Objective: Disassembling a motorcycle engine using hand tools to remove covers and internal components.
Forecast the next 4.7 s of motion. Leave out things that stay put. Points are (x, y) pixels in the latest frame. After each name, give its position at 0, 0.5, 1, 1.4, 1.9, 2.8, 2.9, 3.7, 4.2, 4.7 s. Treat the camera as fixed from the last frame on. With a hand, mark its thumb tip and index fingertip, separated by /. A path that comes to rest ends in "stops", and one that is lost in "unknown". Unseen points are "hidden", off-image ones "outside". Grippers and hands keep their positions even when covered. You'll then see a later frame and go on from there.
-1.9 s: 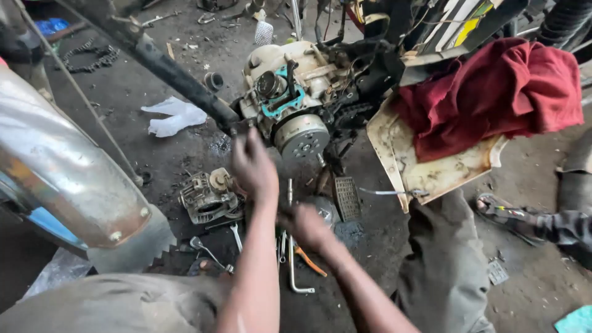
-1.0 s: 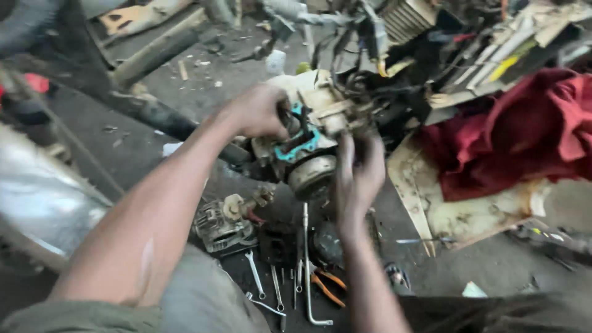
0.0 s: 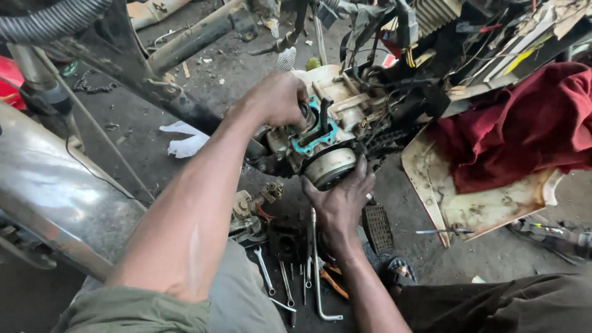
metal piston: (306, 113) (301, 97) (299, 96) (296, 98) (290, 107) (290, 104) (294, 101) (299, 98) (290, 107) (301, 99)
left hand: (303, 134)/(306, 112) (306, 119)/(305, 85) (305, 118)/(306, 87) (301, 124)/(306, 95) (294, 131)/(295, 97) (304, 119)/(299, 101) (309, 119)/(303, 99) (313, 111)/(307, 94) (300, 124)/(294, 106) (314, 113)/(303, 96)
right hand: (301, 182)/(364, 157) (305, 171)/(368, 163) (303, 176)/(359, 166) (322, 170)/(354, 166) (327, 104)/(323, 91) (337, 135)/(332, 131) (310, 169)/(299, 169) (284, 273)/(293, 270) (279, 279)/(285, 278) (287, 275)/(286, 276)

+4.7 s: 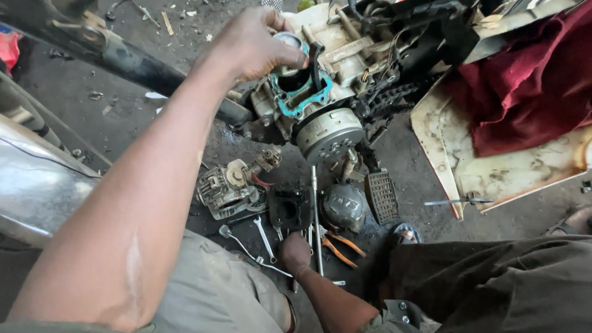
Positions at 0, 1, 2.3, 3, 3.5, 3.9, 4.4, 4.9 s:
metal piston: (288, 46) (289, 46) (292, 49) (299, 46) (298, 43) (296, 54) (294, 52) (301, 47)
long flat metal bar: hidden hidden (308, 18) (288, 12) hidden hidden hidden hidden
left hand: (306, 65)/(291, 43) (299, 73)/(288, 25) (305, 72)/(277, 38) (314, 73)/(292, 42) (310, 47)/(295, 43) (294, 17)/(295, 34) (284, 30)/(288, 41) (303, 17)/(299, 40)
right hand: (291, 244)/(289, 245) (252, 231)/(264, 236) outside/(292, 9) outside (271, 5)/(283, 24) (264, 18)/(281, 32) (247, 2)/outside outside

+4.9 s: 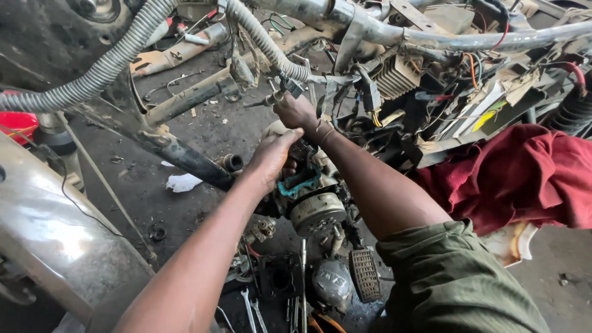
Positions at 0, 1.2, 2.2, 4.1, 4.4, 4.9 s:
metal piston: (299, 148) (297, 149) (293, 152) (284, 189) hidden hidden
left hand: (301, 131)/(297, 142) (286, 141)/(291, 142) (295, 132)/(290, 149) (295, 174)/(291, 193) (256, 253)/(253, 242) (252, 274)/(248, 272)
right hand: (268, 102)/(276, 99) (273, 115)/(269, 111) (265, 98)/(262, 98) (294, 130)/(295, 121) (262, 211)/(269, 195) (253, 273)/(258, 274)

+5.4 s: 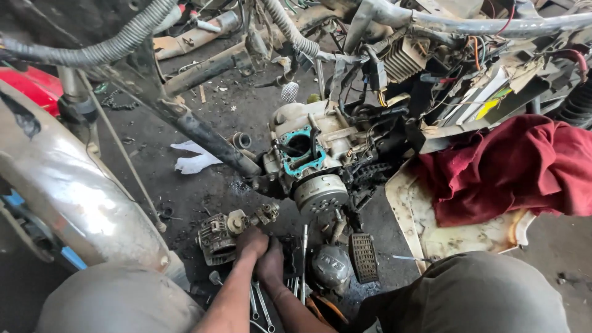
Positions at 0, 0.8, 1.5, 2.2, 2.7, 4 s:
long flat metal bar: hidden hidden hidden hidden (264, 289) (275, 247)
left hand: (262, 234)/(262, 240) (289, 226)/(286, 225) (293, 216)/(285, 212) (289, 217)/(283, 210) (305, 221)/(297, 217) (341, 320)/(342, 331)
right hand: (261, 242)/(260, 237) (283, 245)/(281, 244) (233, 309)/(238, 313) (268, 306)/(270, 311) (255, 311)/(261, 312) outside

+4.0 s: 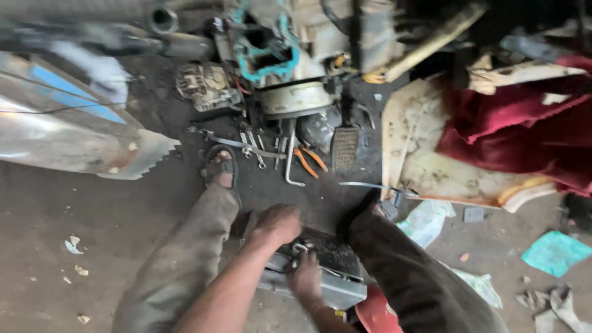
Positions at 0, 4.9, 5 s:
large offset ring spanner: (298, 254) (289, 231) (285, 215)
left hand: (292, 225)/(295, 225) (292, 284)/(286, 280) (295, 248)/(287, 246)
right hand: (291, 264)/(303, 249) (279, 207)/(287, 212) (270, 203)/(275, 209)

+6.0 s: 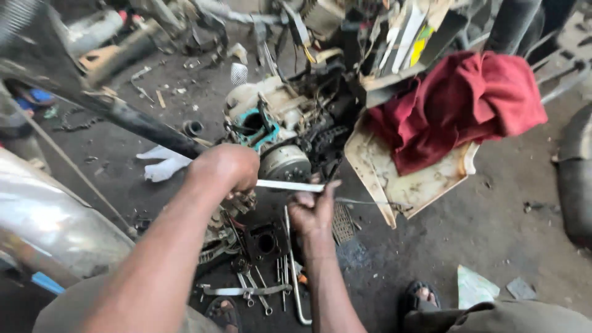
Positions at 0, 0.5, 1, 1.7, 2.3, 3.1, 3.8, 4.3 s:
round metal flywheel: (285, 166) (285, 166) (303, 173) (298, 169) (292, 172) (292, 173) (289, 169) (289, 169)
large offset ring spanner: (289, 186) (267, 239) (256, 215) (273, 217) (269, 220) (270, 221) (296, 209) (282, 217)
left hand: (251, 185)/(243, 190) (277, 239)/(268, 234) (282, 162)/(299, 164) (285, 174)/(297, 160) (279, 172)/(298, 167) (279, 174)/(288, 172) (254, 238)/(263, 237) (257, 216)/(248, 216)
right hand: (339, 177)/(317, 176) (309, 190)/(286, 194) (304, 189)/(286, 194) (298, 194)/(272, 211) (297, 188)/(279, 195) (319, 196)/(299, 206) (364, 185)/(337, 192) (316, 181)/(289, 194)

